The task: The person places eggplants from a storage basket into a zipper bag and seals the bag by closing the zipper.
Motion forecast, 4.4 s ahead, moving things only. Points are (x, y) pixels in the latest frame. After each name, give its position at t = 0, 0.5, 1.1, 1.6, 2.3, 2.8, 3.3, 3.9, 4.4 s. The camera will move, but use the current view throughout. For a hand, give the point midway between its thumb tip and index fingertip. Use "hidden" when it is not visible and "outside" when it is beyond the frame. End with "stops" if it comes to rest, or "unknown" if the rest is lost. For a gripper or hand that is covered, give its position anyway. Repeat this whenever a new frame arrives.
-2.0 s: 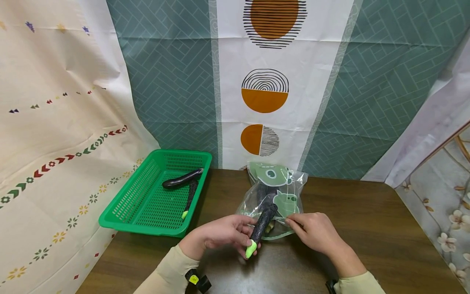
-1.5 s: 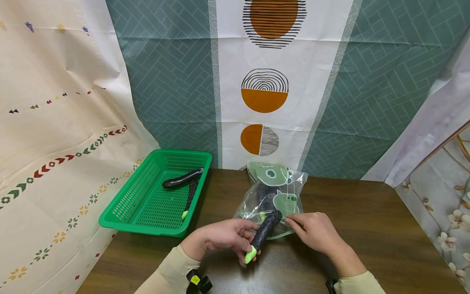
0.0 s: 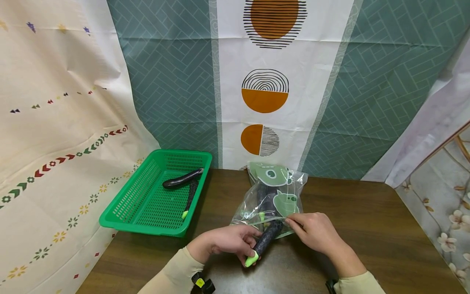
dark eggplant with large bright green stem: (266, 240) (267, 238) (267, 235) (268, 234) (270, 228) (272, 226) (275, 223) (276, 217) (277, 215)
left hand: (259, 248) (261, 246) (261, 248) (262, 248) (262, 252) (263, 256) (266, 250) (272, 244) (275, 243)

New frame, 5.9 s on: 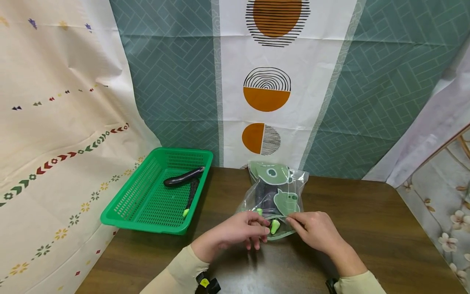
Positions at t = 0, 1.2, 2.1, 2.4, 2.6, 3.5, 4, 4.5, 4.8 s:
left hand: (268, 231) (220, 182) (200, 178) (195, 179) (191, 179) (187, 192) (188, 199) (182, 202) (182, 205)

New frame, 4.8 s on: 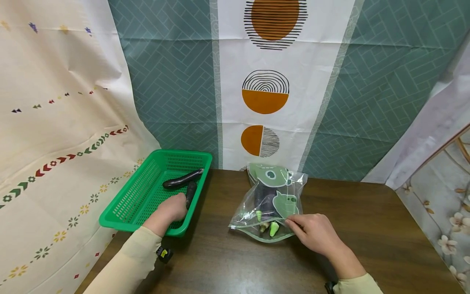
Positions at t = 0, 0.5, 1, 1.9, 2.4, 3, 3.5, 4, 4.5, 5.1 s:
dark eggplant with small bright green stem: (190, 195) (189, 195) (189, 194) (190, 193) (190, 189) (190, 185) (188, 181) (187, 172) (203, 175) (225, 187)

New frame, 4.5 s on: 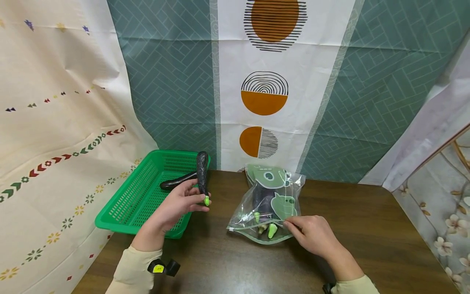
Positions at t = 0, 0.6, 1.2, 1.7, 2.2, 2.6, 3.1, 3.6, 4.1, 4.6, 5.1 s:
dark eggplant with small bright green stem: (202, 176) (224, 189) (240, 202) (247, 211) (253, 221) (258, 230) (260, 236) (261, 242) (264, 243) (266, 242) (270, 239)
left hand: (202, 188) (223, 204) (238, 216) (245, 224) (250, 235) (252, 244) (251, 251) (252, 255) (255, 253) (259, 254) (265, 250)

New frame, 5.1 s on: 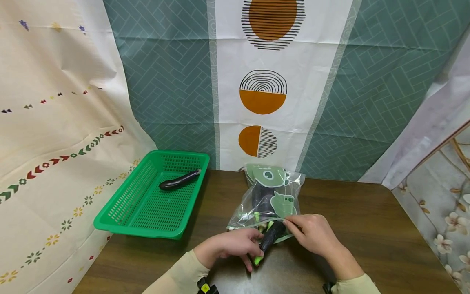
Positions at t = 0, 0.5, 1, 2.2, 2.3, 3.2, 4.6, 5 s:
dark eggplant with small bright green stem: (269, 238) (273, 234) (273, 231) (275, 224) (275, 223) (279, 217) stops
left hand: (265, 249) (270, 246) (270, 248) (270, 246) (270, 246) (276, 240) (272, 236) (260, 212)

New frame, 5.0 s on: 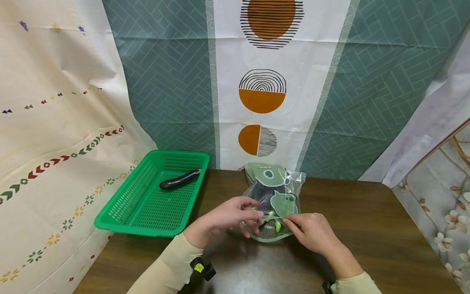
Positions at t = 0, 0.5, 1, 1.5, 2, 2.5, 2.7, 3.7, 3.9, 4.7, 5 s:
left hand: (260, 211) (242, 183) (222, 167) (206, 157) (195, 154) (189, 159) (188, 161) (184, 178) (182, 181) (175, 194) (176, 196)

